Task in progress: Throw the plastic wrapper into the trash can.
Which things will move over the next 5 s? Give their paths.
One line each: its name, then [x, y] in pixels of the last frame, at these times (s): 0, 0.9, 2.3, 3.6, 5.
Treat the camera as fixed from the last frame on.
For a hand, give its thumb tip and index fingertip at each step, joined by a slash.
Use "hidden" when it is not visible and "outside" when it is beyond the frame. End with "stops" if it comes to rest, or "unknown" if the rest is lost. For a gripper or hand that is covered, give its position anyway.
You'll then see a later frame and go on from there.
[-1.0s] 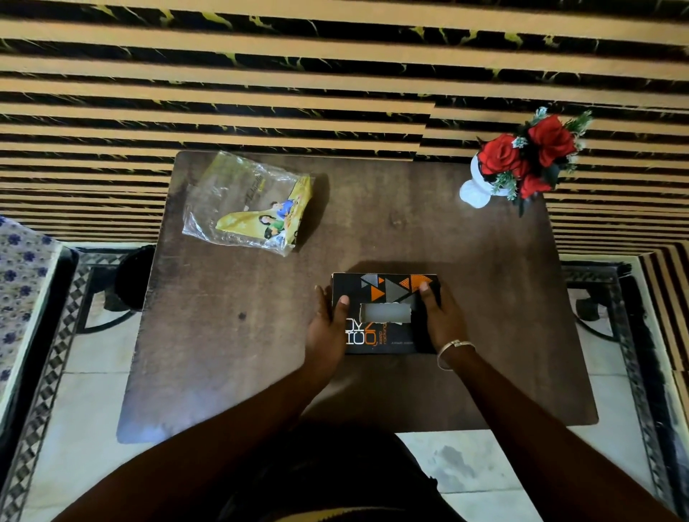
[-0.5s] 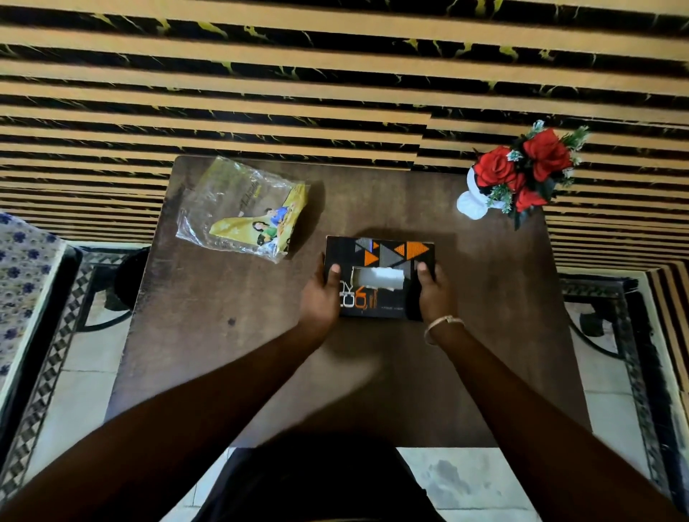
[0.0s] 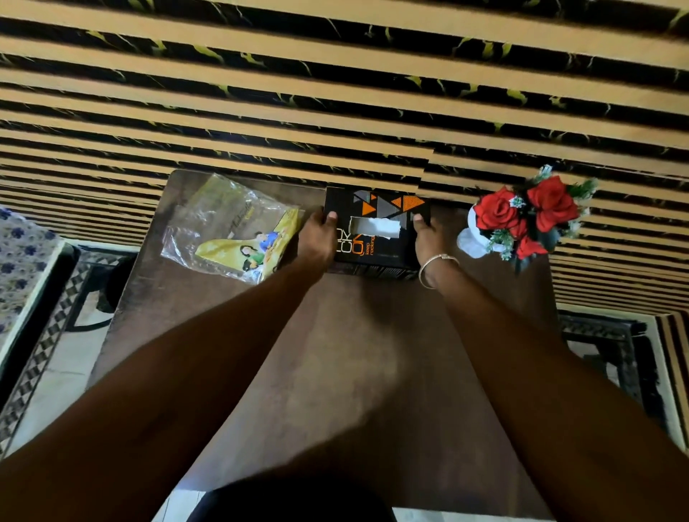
black and orange tissue box: [376, 231] [367, 210] [373, 211] [373, 211] hidden
clear and yellow plastic wrapper: [231, 231] [231, 231] [230, 243] outside [70, 274]
left hand: [334, 214]/[338, 214] [335, 183]/[333, 195] [230, 246]/[234, 249] outside [65, 277]/[77, 280]
right hand: [416, 214]/[426, 218] [408, 190]/[416, 192] [255, 269]/[236, 224] outside [66, 279]/[72, 282]

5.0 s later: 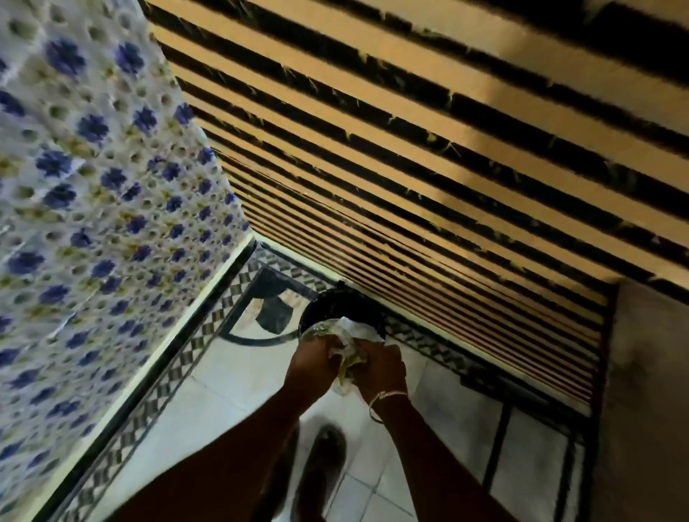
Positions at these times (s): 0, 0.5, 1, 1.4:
clear and yellow plastic wrapper: [347, 344] [337, 323] stops
left hand: [344, 351]/[342, 349] [338, 335]/[336, 327] [332, 343]/[332, 339] [321, 340]/[329, 339]
right hand: [348, 356]/[346, 357] [346, 338]/[347, 328] [338, 334]/[335, 320] [353, 344]/[351, 338]

